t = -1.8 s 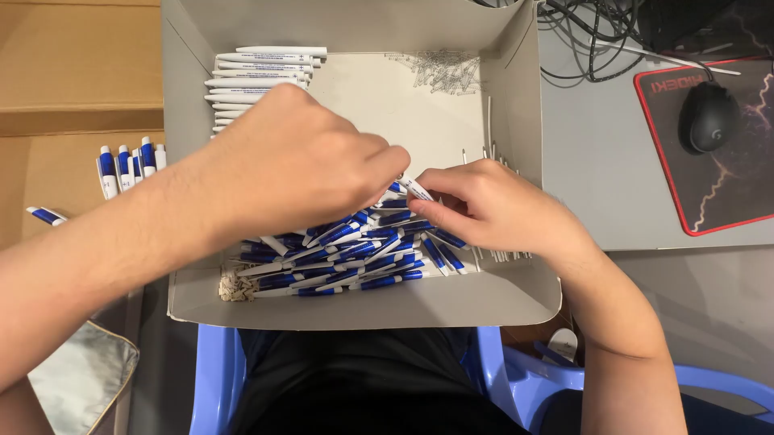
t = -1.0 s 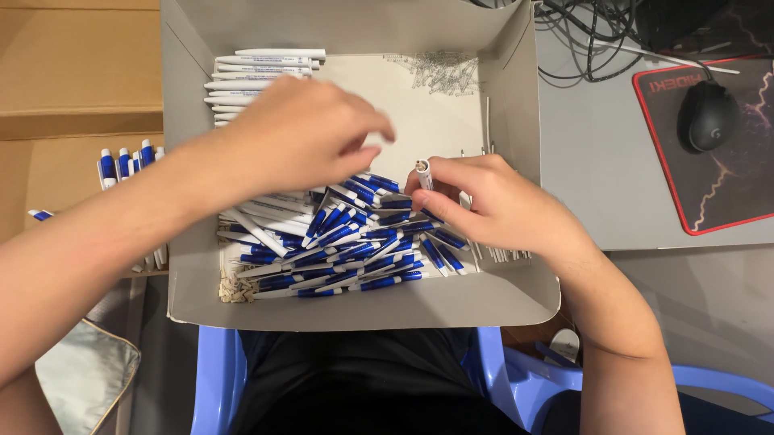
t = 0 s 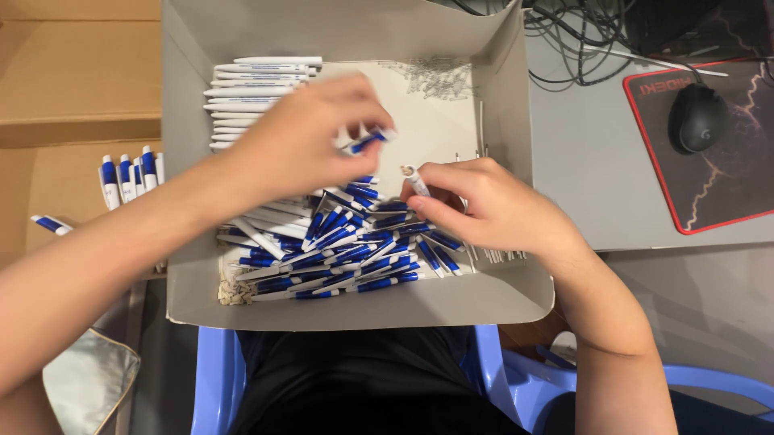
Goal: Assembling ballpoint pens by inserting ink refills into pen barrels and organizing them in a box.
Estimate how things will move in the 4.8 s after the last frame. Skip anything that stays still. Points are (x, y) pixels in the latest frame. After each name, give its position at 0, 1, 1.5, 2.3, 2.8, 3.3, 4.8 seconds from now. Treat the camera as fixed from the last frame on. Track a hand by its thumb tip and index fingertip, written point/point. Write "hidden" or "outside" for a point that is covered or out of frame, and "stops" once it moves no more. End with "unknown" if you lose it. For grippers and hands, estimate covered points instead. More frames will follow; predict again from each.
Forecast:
white pen barrel with blue print: (417, 184) (405, 203) (398, 205) (389, 222) (391, 208) (383, 206) (381, 209)
blue and white pen top: (366, 141) (352, 180) (346, 199) hidden hidden hidden hidden
left hand: (380, 148)/(390, 137) (345, 188)/(343, 167) (348, 213)/(346, 198) (356, 239)/(385, 217) (350, 222)/(358, 202) (353, 233)/(364, 202) (352, 219)/(366, 206)
right hand: (414, 200)/(413, 204) (406, 216)/(420, 221) (406, 215)/(397, 216) (403, 225)/(405, 229) (404, 221)/(388, 199) (404, 200)/(398, 207) (404, 199)/(406, 216)

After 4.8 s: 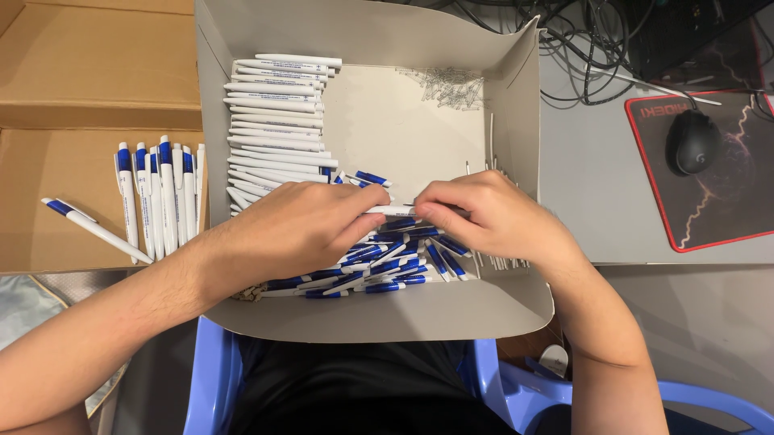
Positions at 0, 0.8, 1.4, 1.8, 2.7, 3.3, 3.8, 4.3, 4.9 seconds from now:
white pen barrel with blue print: (399, 210) (409, 206) (410, 209) (406, 213) (410, 209) (410, 207) (410, 207) (401, 209) (301, 140)
left hand: (372, 218)/(384, 206) (369, 216)/(372, 217) (369, 219)/(371, 219) (368, 223)/(370, 224) (369, 218)/(372, 220) (367, 213)/(375, 215) (366, 219)/(375, 212) (366, 223)/(376, 214) (262, 115)/(271, 103)
right hand: (422, 201)/(422, 219) (420, 212)/(409, 207) (419, 212)/(416, 215) (420, 207)/(418, 225) (421, 209)/(416, 219) (424, 206)/(416, 207) (421, 209)/(413, 212) (429, 205)/(418, 221) (420, 231)/(398, 231)

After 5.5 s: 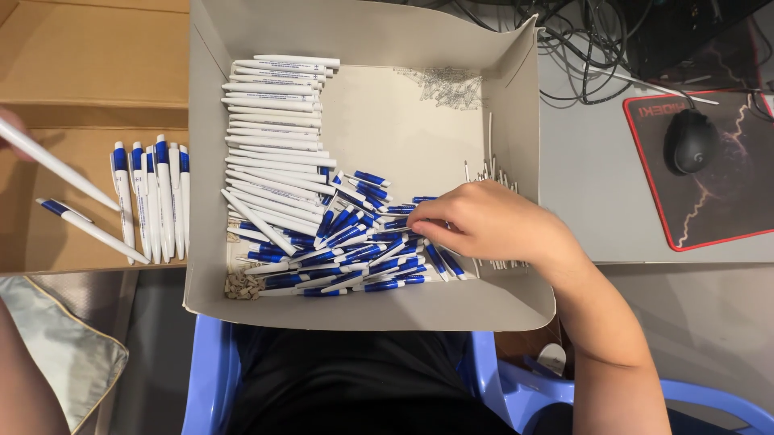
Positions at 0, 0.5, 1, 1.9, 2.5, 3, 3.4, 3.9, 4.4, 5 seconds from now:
white pen barrel with blue print: (54, 166) (124, 192) (120, 198) stops
blue and white pen top: (115, 130) (94, 136) (101, 161) stops
thin white ink refill: hidden hidden hidden (434, 213) hidden hidden hidden (443, 186) (446, 191) (446, 195)
small metal spring: hidden hidden hidden hidden hidden hidden (422, 87) (385, 167) (399, 189) (401, 191)
left hand: (24, 83)/(22, 47) (126, 151)/(100, 117) (144, 170)/(125, 137) (313, 130)/(302, 142) (411, 93)/(401, 88) (401, 79)/(397, 72) (411, 86)/(416, 85) (363, 168)/(369, 168) (378, 189)/(379, 191) (381, 193)/(383, 190)
right hand: (417, 226)/(412, 232) (429, 222)/(438, 225) (435, 202)/(451, 203) (468, 211)/(453, 207) (462, 203)/(448, 193) (460, 205)/(444, 198) (452, 194)/(439, 186) (431, 186)/(417, 183) (424, 188)/(412, 186) (423, 194)/(410, 190)

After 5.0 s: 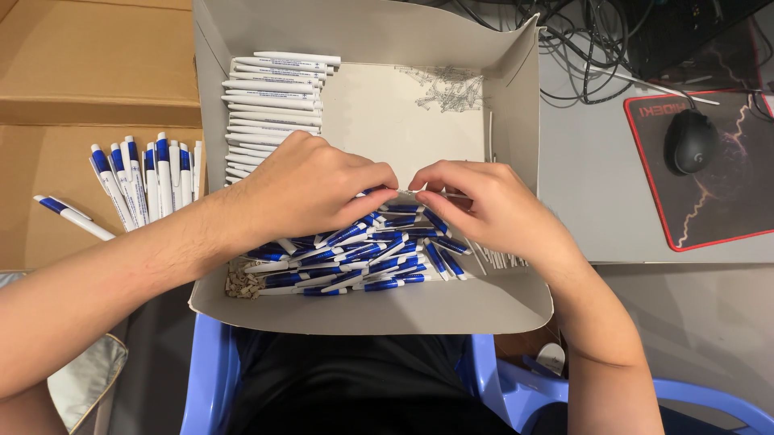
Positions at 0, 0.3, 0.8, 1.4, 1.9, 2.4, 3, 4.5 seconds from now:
small metal spring: (403, 191) (404, 190) (409, 189) (426, 204) (424, 209) (423, 210) (424, 210) hidden
white pen barrel with blue print: hidden hidden hidden hidden hidden hidden (328, 140) (385, 199)
left hand: (382, 192)/(385, 189) (383, 192)/(388, 187) (391, 198)/(403, 183) (249, 200)/(236, 219) (234, 239)/(231, 248) (278, 158)/(279, 148) (309, 152)/(313, 135) (380, 207)/(383, 197)
right hand: (425, 194)/(412, 189) (426, 195)/(414, 191) (427, 193)/(419, 190) (454, 208)/(454, 206) (450, 211)/(448, 209) (450, 212)/(448, 209) (451, 212)/(448, 212) (439, 184)/(418, 172)

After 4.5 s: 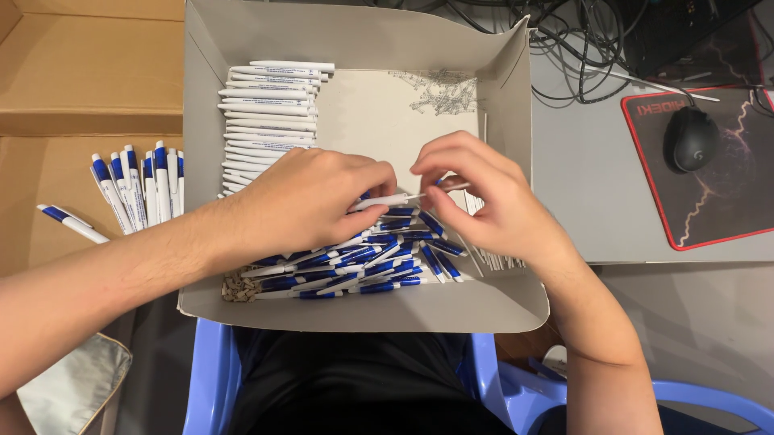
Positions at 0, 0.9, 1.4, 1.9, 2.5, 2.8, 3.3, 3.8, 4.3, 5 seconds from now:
white pen barrel with blue print: (380, 202) (410, 185) (404, 192) stops
left hand: (375, 210)/(378, 200) (317, 190)/(306, 177) (230, 227)/(230, 235) (236, 240)/(231, 254) (235, 238)/(226, 255) (235, 235)/(228, 252) (241, 242)/(233, 260) (245, 250)/(230, 259) (345, 212)/(352, 216) (367, 180)/(380, 180)
right hand: (432, 186)/(410, 174) (410, 205)/(415, 211) (410, 211)/(399, 207) (413, 213)/(402, 208) (414, 214)/(406, 210) stops

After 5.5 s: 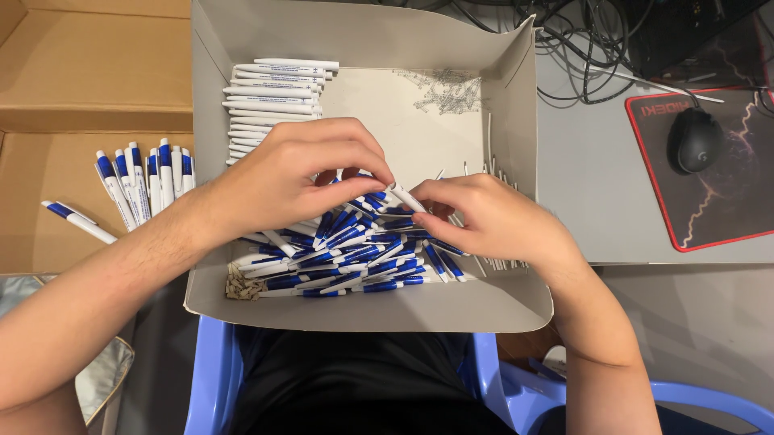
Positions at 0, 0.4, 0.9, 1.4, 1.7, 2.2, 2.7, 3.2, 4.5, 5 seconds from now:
white pen barrel with blue print: (408, 198) (408, 198) (409, 200) (408, 198) (411, 189) (415, 186) (416, 186) (415, 190) (402, 225) (402, 216)
small beige click cam: (388, 186) (388, 185) (393, 189) (398, 178) (401, 172) (408, 171) (408, 171) (404, 175) hidden hidden
blue and white pen top: hidden hidden hidden hidden hidden hidden hidden (385, 169) (355, 211) (346, 208)
left hand: (380, 184)/(390, 185) (380, 184)/(387, 184) (381, 190)/(393, 189) (385, 188)/(392, 187) (385, 179)/(411, 164) (380, 165)/(411, 133) (357, 176)/(368, 172) (373, 174)/(384, 164) (346, 219)/(355, 208) (341, 215)/(360, 206)
right hand: (419, 216)/(418, 216) (418, 216)/(412, 214) (418, 217)/(419, 217) (416, 216)/(415, 215) (419, 209)/(445, 214) (418, 208)/(425, 212) (422, 207)/(420, 207) (430, 209)/(421, 208) (417, 236)/(422, 240) (415, 227)/(402, 223)

